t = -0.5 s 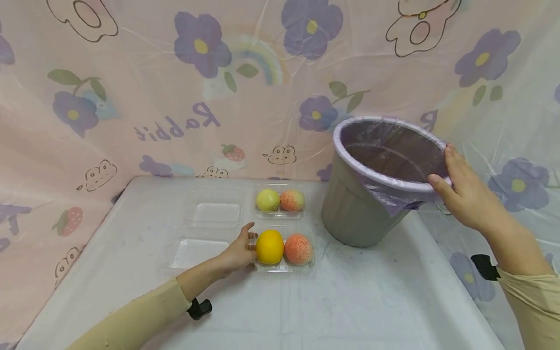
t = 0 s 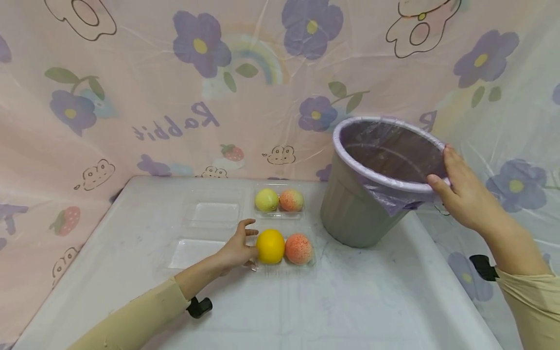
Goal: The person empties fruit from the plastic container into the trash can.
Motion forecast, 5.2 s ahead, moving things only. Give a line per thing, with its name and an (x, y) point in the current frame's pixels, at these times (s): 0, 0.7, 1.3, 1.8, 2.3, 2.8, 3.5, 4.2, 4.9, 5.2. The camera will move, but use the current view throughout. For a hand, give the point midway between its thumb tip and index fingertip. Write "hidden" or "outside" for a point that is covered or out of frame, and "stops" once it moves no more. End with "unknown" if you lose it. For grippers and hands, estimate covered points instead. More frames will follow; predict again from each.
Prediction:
clear plastic container: (285, 253) (291, 249) (297, 225) (299, 196) (292, 160) (318, 132) (367, 121) (384, 133) (389, 142) (392, 133)
yellow-orange fruit: (270, 247) (276, 242) (279, 219) (280, 195) (272, 161) (298, 132) (351, 118) (375, 132) (388, 152) hidden
red-pink peach: (298, 249) (305, 244) (314, 220) (316, 191) (310, 153) (336, 126) (383, 121) (401, 135) (410, 156) hidden
left hand: (258, 238) (264, 234) (263, 212) (261, 183) (252, 150) (275, 118) (336, 95) (374, 106) (392, 127) (396, 116)

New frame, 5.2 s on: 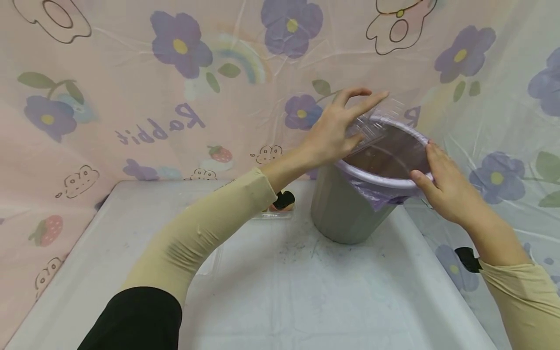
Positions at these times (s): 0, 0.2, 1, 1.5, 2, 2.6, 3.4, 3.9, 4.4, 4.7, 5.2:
clear plastic container: (374, 130) (372, 132) (350, 139) (306, 158) (285, 199) (281, 236) (276, 259) stops
left hand: (377, 113) (375, 108) (303, 121) (257, 147) (243, 182) (252, 222) (248, 242) (248, 244) (248, 247) (242, 238) (234, 198)

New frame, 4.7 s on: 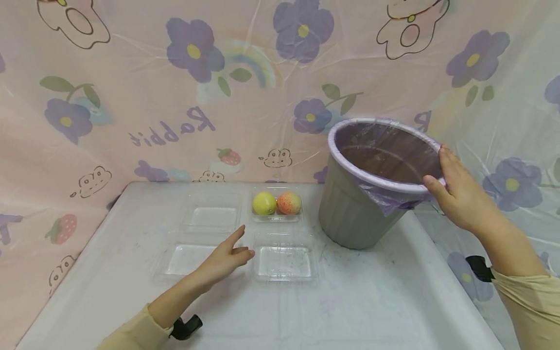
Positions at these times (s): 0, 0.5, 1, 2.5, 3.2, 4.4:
left hand: (250, 240) (243, 200) (250, 183) (260, 192) (261, 187) (267, 178)

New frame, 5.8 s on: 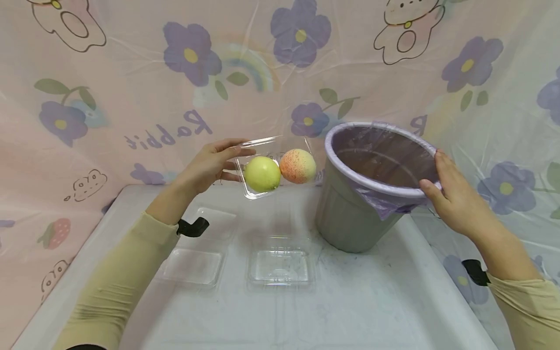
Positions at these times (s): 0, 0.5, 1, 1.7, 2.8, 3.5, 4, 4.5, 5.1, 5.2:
clear plastic container: (279, 172) (294, 139) (338, 116) (374, 135) (374, 141) (384, 128) (374, 109) (325, 100) (269, 151) (268, 161)
yellow-green fruit: (262, 174) (277, 144) (319, 119) (358, 136) (358, 144) hidden hidden hidden hidden hidden
pink and yellow peach: (297, 166) (314, 131) (359, 108) (391, 129) (386, 143) hidden hidden hidden hidden hidden
left hand: (248, 145) (258, 113) (303, 83) (352, 96) (369, 112) (367, 91) (343, 84) (290, 88) (238, 135) (236, 142)

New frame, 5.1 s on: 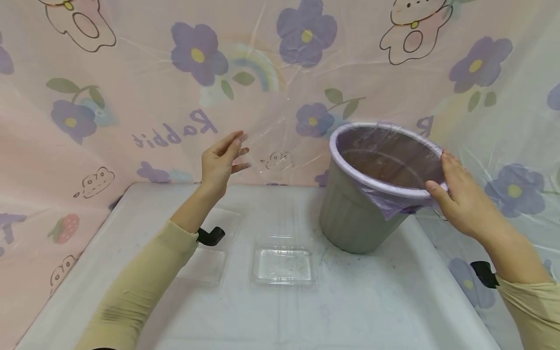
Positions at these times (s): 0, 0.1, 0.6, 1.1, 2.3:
clear plastic container: (274, 151) (272, 161) (276, 197) (281, 214) (283, 219)
left hand: (243, 134) (241, 141) (257, 170) (269, 186) (267, 196)

